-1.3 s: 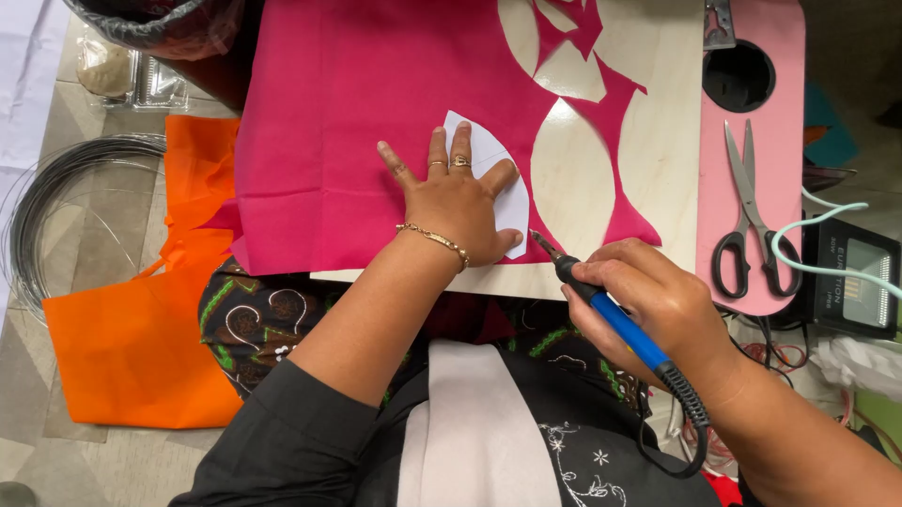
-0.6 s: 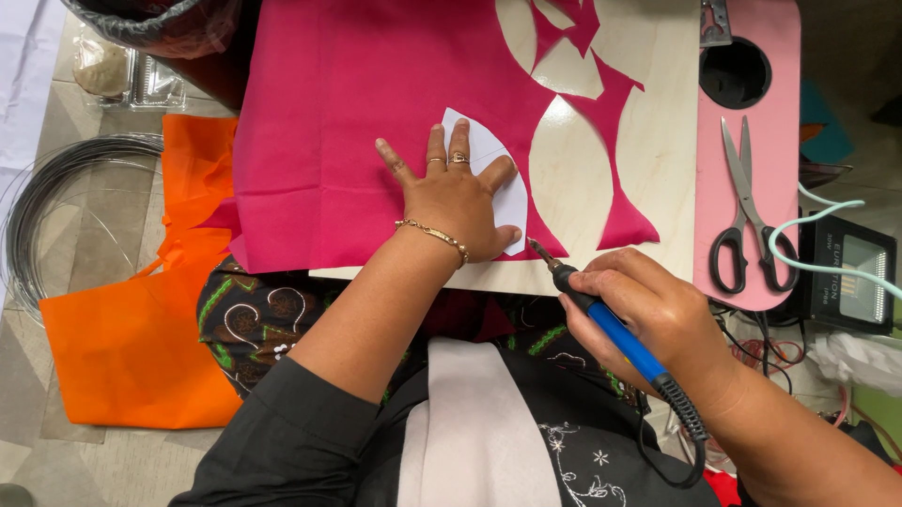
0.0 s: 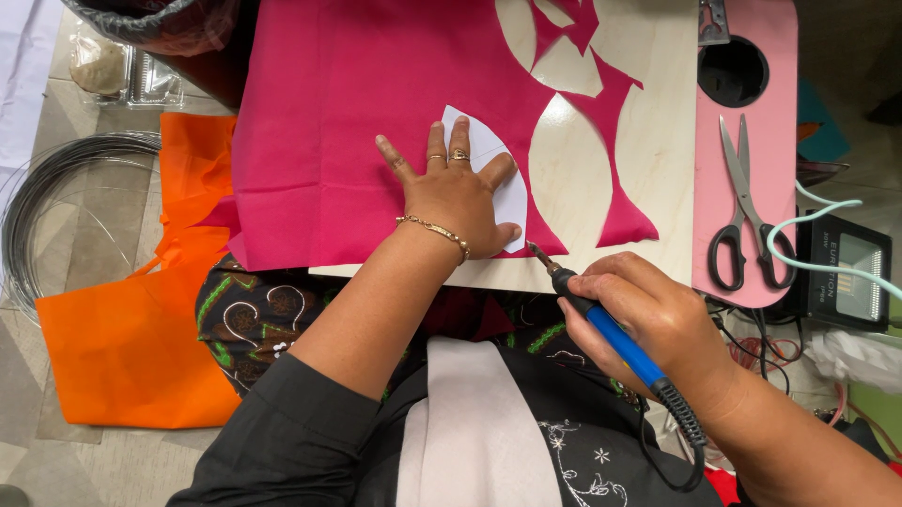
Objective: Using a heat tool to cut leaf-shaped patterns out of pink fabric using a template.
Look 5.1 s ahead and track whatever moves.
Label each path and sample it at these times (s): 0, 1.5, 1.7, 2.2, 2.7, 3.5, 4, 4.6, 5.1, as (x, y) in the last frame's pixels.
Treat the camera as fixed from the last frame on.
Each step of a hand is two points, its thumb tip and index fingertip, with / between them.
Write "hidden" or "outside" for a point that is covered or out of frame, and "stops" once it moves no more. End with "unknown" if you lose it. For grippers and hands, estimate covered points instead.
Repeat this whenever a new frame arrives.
blue soldering iron: (609, 328) (611, 355) (640, 365) (608, 221) (616, 216) (752, 242) (581, 282) (497, 265) (485, 259)
left hand: (512, 230)/(505, 165) (512, 229)/(505, 164) (516, 232)/(506, 162) (519, 230)/(509, 164) (515, 230)/(505, 177) (481, 179)/(484, 152) (447, 156)/(462, 150) (451, 125)/(458, 141) (463, 127)/(471, 140)
right hand: (563, 296)/(571, 292) (566, 317)/(574, 316) (580, 327)/(597, 316) (544, 233)/(602, 191) (562, 218)/(613, 172) (666, 188)/(706, 187) (526, 249)/(541, 238) (459, 218)/(464, 216) (447, 212)/(449, 210)

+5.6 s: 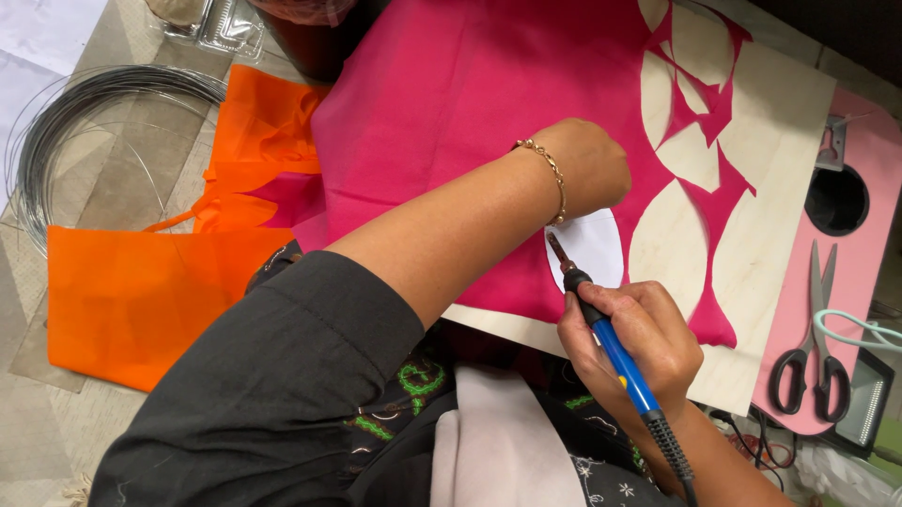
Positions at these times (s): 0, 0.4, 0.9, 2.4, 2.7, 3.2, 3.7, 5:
blue soldering iron: (613, 351) (614, 348) (620, 344) (633, 346) (638, 348) (648, 345) (658, 350) (676, 350)
left hand: (574, 179)/(574, 195) (572, 181)/(575, 196) (573, 179)/(571, 196) (574, 182)/(571, 200) (573, 185)/(571, 203) (574, 193)/(572, 206) (567, 201)/(573, 206) (547, 227)/(571, 208)
right hand: (576, 286)/(587, 289) (575, 286)/(585, 289) (578, 287)/(586, 285) (589, 293)/(590, 294) (593, 295)/(595, 295) (604, 296)/(601, 300) (608, 307)/(608, 305) (616, 318)/(619, 314)

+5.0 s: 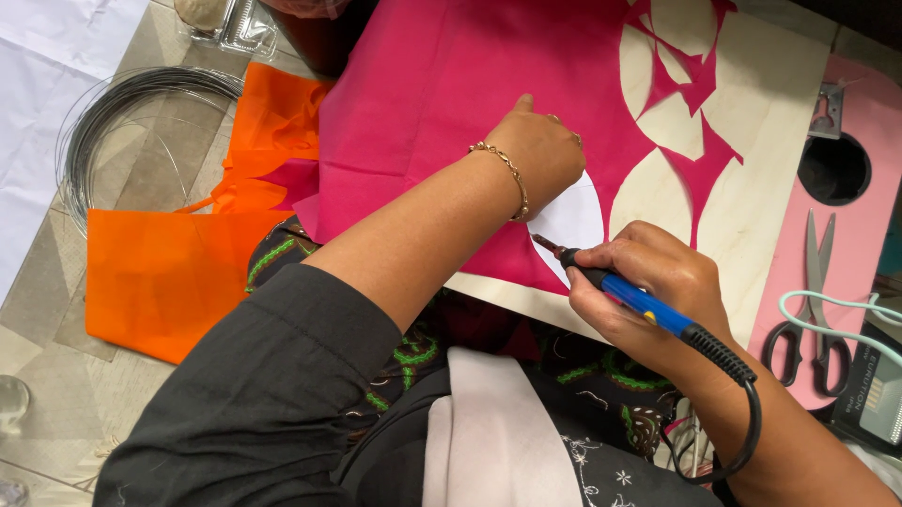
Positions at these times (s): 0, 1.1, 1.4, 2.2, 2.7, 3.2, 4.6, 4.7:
blue soldering iron: (631, 296) (640, 309) (643, 310) (652, 312) (659, 315) (667, 321) (679, 333) (681, 333)
left hand: (528, 197)/(552, 180) (533, 209)/(557, 182) (531, 208)/(556, 183) (533, 219)/(554, 186) (532, 224)/(551, 189) (540, 232)/(553, 191) (557, 259)/(559, 190) (555, 260)/(562, 190)
right hand: (575, 268)/(577, 262) (580, 282)/(584, 273) (584, 282)/(584, 276) (590, 289)/(589, 283) (597, 290)/(594, 287) (604, 298)/(600, 290) (612, 309)/(609, 301) (614, 310)/(611, 301)

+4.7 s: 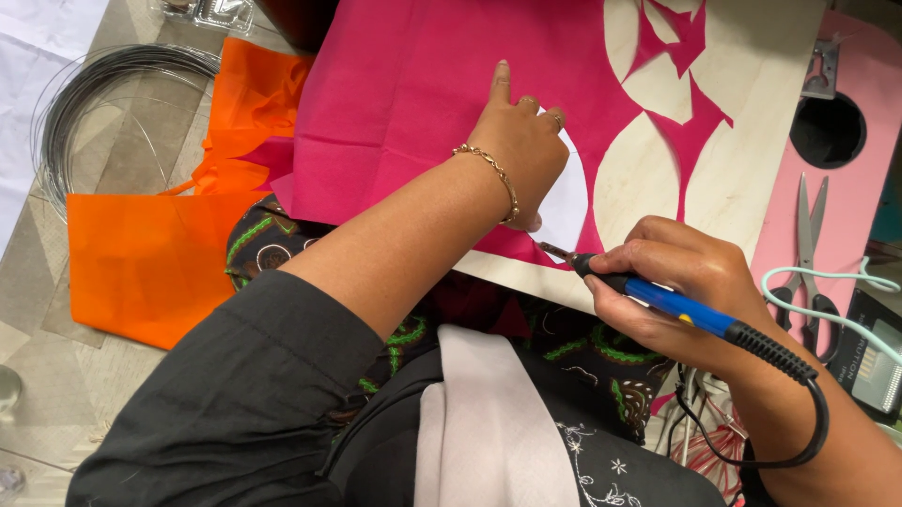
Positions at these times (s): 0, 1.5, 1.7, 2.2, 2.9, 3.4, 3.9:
blue soldering iron: (661, 299) (680, 319) (684, 322) (689, 328) (697, 335) (722, 336) (715, 327)
left hand: (539, 233)/(546, 161) (535, 231)/(544, 166) (536, 230)/(547, 161) (535, 230)/(543, 165) (536, 231)/(543, 167) (552, 247)/(539, 165) (553, 245)/(540, 166)
right hand: (594, 277)/(591, 269) (607, 296)/(607, 287) (611, 297)/(610, 292) (616, 304)/(615, 296) (620, 308)/(623, 300) (641, 305)/(655, 303) (632, 302)/(645, 299)

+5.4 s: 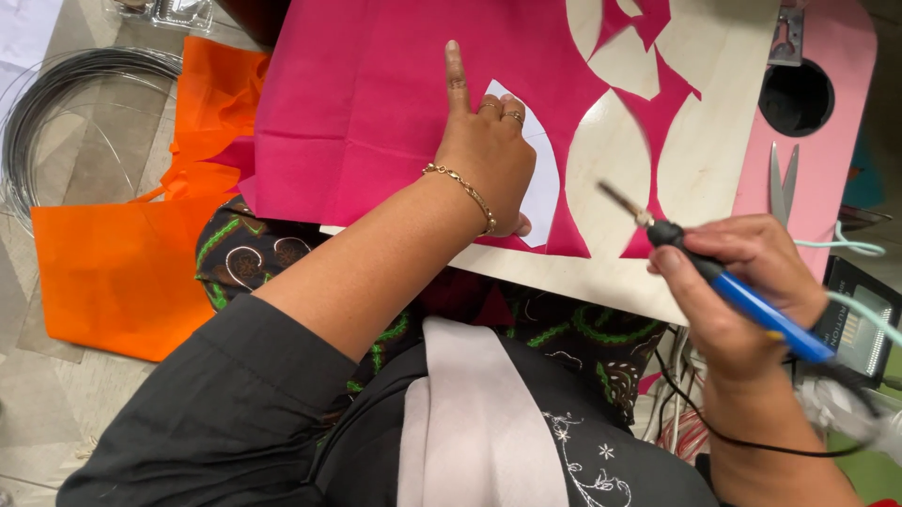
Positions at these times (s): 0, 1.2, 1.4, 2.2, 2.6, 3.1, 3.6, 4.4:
blue soldering iron: (736, 292) (687, 261) (690, 255) (695, 238) (703, 236) (749, 252) (752, 180) outside
left hand: (530, 234)/(507, 160) (526, 233)/(500, 163) (526, 232)/(502, 162) (524, 232)/(504, 160) (523, 233)/(503, 161) (524, 234)/(499, 172) (520, 211)/(523, 195) (592, 238)/(521, 160)
right hand: (659, 247)/(689, 244) (609, 261)/(625, 255) (611, 257)/(626, 253) (618, 250)/(635, 243) (628, 249)/(647, 242) (653, 244)/(679, 227) (715, 130)/(754, 132) (545, 41)/(561, 30)

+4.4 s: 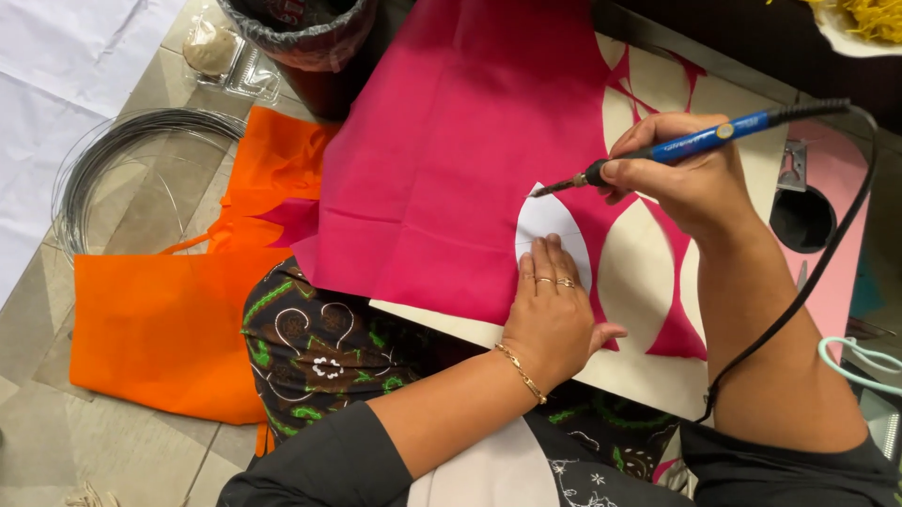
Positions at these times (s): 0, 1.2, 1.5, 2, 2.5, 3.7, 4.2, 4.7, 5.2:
blue soldering iron: (674, 148) (620, 138) (618, 137) (620, 139) (619, 140) (625, 129) (626, 127) stops
left hand: (625, 330)/(562, 254) (633, 333)/(566, 250) (633, 332)/(566, 248) (638, 319)/(569, 249) stops
right hand: (601, 170)/(616, 163) (565, 190)/(573, 184) (563, 190)/(573, 187) (563, 192)/(576, 186) (562, 191)/(576, 184) (566, 179)/(576, 176) (568, 175)/(579, 171) stops

